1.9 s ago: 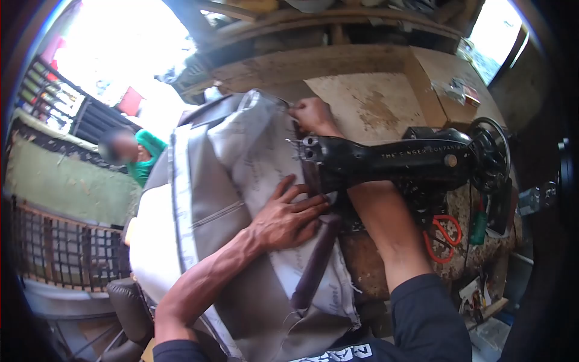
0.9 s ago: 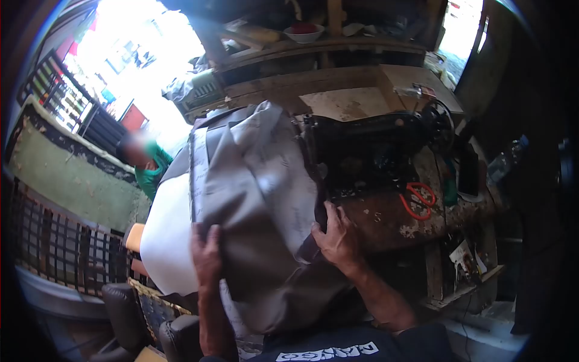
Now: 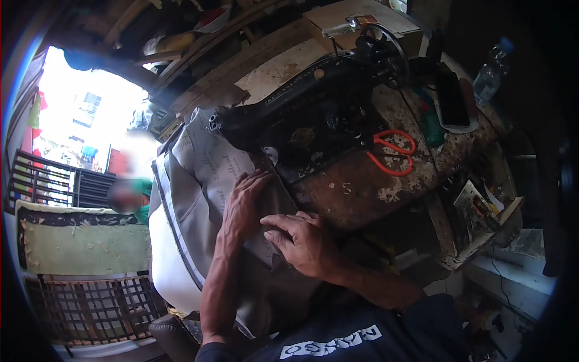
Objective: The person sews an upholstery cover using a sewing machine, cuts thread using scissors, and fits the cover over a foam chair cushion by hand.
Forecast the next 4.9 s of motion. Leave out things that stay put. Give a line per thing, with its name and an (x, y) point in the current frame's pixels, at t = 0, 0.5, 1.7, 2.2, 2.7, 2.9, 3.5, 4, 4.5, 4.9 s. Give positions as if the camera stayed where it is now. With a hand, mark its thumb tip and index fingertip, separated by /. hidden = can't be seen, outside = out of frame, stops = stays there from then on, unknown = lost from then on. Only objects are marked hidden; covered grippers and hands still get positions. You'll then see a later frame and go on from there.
grey-brown vinyl upholstery cover: (213, 213) (217, 208) (215, 209) (216, 211) (217, 203) (218, 201) (219, 196) (215, 188) (212, 191) (212, 203)
left hand: (266, 201)/(272, 174) (262, 192)/(266, 173) (279, 212)/(275, 179) (282, 212)/(275, 179) (282, 216)/(274, 179) (281, 215)/(274, 179) (277, 205)/(268, 167) (269, 193)/(266, 163) (266, 185)/(269, 162) (253, 172)/(253, 176)
right hand: (269, 235)/(266, 219) (281, 188)/(293, 190) (304, 206)/(305, 201) (253, 137)/(254, 139) (244, 125)/(244, 129) (244, 128)/(243, 131) (234, 120)/(240, 120) (232, 111)/(237, 112) (236, 107)/(238, 110) (276, 177)/(283, 174)

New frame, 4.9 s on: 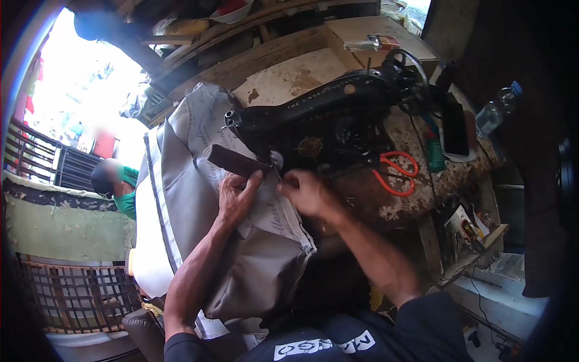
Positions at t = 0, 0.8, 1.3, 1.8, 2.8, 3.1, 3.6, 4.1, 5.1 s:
grey-brown vinyl upholstery cover: (210, 204) (213, 210) (212, 213) (216, 208) (216, 201) (217, 198) (214, 200) (213, 195) (212, 178)
left hand: (259, 176)/(257, 180) (267, 195)/(270, 183) (279, 212)/(287, 193) (283, 229)/(294, 209) (290, 243)/(297, 223) (297, 251)/(303, 231) (308, 278)/(299, 229) (301, 280)/(300, 232) (270, 245)/(279, 195)
right hand: (280, 184)/(287, 181) (278, 193)/(286, 192) (294, 216)/(301, 216) (301, 235)/(309, 231) (308, 240)/(317, 244) (312, 234)/(321, 233) (259, 141)/(261, 143) (248, 130)/(252, 132) (239, 101)/(246, 103)

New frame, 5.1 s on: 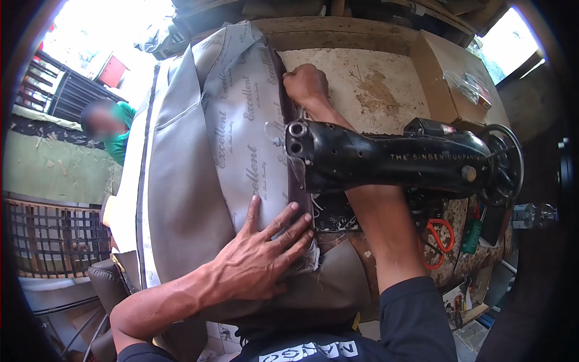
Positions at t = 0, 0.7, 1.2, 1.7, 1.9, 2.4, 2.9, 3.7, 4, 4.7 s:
grey-brown vinyl upholstery cover: (222, 176) (224, 157) (225, 150) (225, 146) (225, 147) (226, 148) (224, 147) (197, 177) (199, 178) (203, 177)
left hand: (279, 287)/(308, 234) (273, 255)/(303, 204) (274, 244)/(296, 209) (274, 224)/(293, 208) (274, 221)/(294, 206) (274, 217)/(294, 201) (270, 222)/(294, 187) (274, 221)/(295, 187) (274, 230)/(297, 196) (274, 217)/(296, 182)
right hand: (285, 76)/(293, 81) (284, 61)/(290, 64) (284, 58)/(289, 59) (282, 53)/(288, 55) (282, 53)/(288, 54) (284, 51)/(290, 53) (284, 49)/(288, 51) (328, 146)/(324, 125) (315, 139)/(310, 122) (329, 141)/(328, 122)

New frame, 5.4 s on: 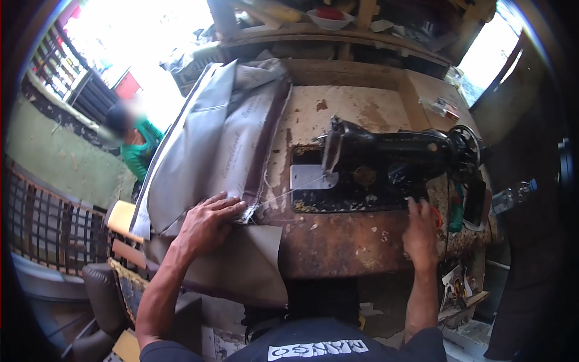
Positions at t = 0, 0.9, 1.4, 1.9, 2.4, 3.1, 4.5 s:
grey-brown vinyl upholstery cover: (217, 172) (216, 169) (205, 175) (205, 175) (205, 175) (205, 195) (203, 197)
orange-handled scissors: (436, 217) (282, 279) (256, 249) (257, 254) (272, 245) (335, 261) (272, 273)
left hand: (225, 227)/(242, 205) (268, 196)/(268, 188) (275, 204)/(281, 196) (285, 194)/(292, 186) (315, 188)/(311, 178) (236, 241)/(235, 236) (230, 248)/(230, 243)
right hand: (411, 222)/(408, 200) (278, 272)/(274, 277) (248, 233)/(248, 240) (253, 232)/(248, 243) (269, 233)/(264, 235) (336, 259)/(324, 250) (280, 268)/(252, 270)

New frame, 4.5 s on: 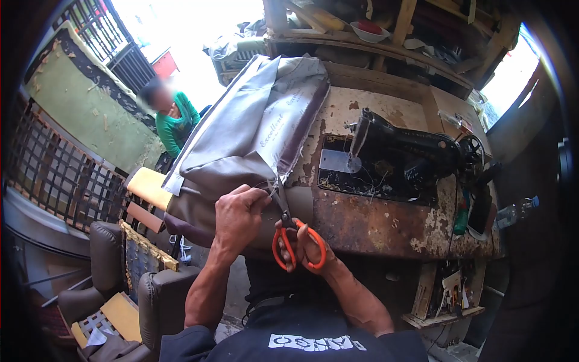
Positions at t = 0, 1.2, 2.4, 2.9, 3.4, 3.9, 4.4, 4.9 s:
grey-brown vinyl upholstery cover: (246, 156) (244, 152) (251, 152) (272, 171) (229, 193) (236, 196) (228, 202) (244, 203)
orange-handled scissors: (293, 233) (309, 227) (367, 223) (418, 213) (396, 222) stops
left hand: (265, 198)/(265, 194) (269, 196)/(267, 196) (204, 164)/(192, 163) (267, 317)/(289, 317) (252, 308)/(272, 288) (184, 218)/(187, 212) (213, 256)/(221, 260) (188, 267)/(195, 263)
right hand: (304, 224)/(276, 228) (320, 216)/(294, 219) (353, 221)/(364, 223) (389, 214)/(399, 198) (270, 214)/(311, 172) (312, 229)/(324, 222) (295, 242)/(295, 219) (308, 319)/(300, 314)

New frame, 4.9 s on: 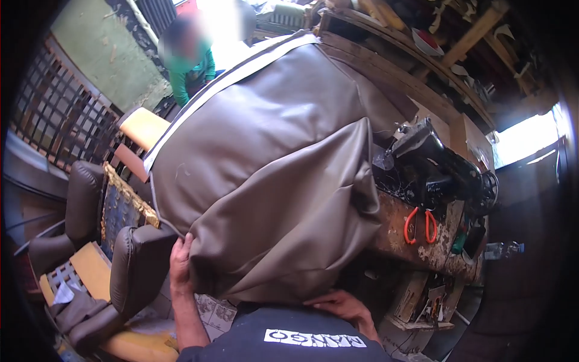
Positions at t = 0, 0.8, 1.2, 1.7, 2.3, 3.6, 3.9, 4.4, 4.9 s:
grey-brown vinyl upholstery cover: (271, 172) (260, 168) (258, 194) (253, 197) (257, 193) (265, 190) (262, 193) (264, 188) (266, 178)
left hand: (188, 234)/(196, 229) (169, 240)/(185, 229) (180, 260)/(193, 245) (178, 260)/(188, 248) (178, 255)/(188, 251) (177, 253)/(190, 251) (178, 263)/(190, 254) (188, 278)/(195, 274) (181, 246)/(194, 252)
right hand: (317, 308)/(308, 303) (403, 185)/(397, 174) (418, 208)/(408, 201) (422, 210)/(411, 203) (420, 211)/(412, 202) (418, 201)/(413, 191) (419, 203)/(415, 192) (421, 204)/(416, 191) (419, 201)/(409, 190)

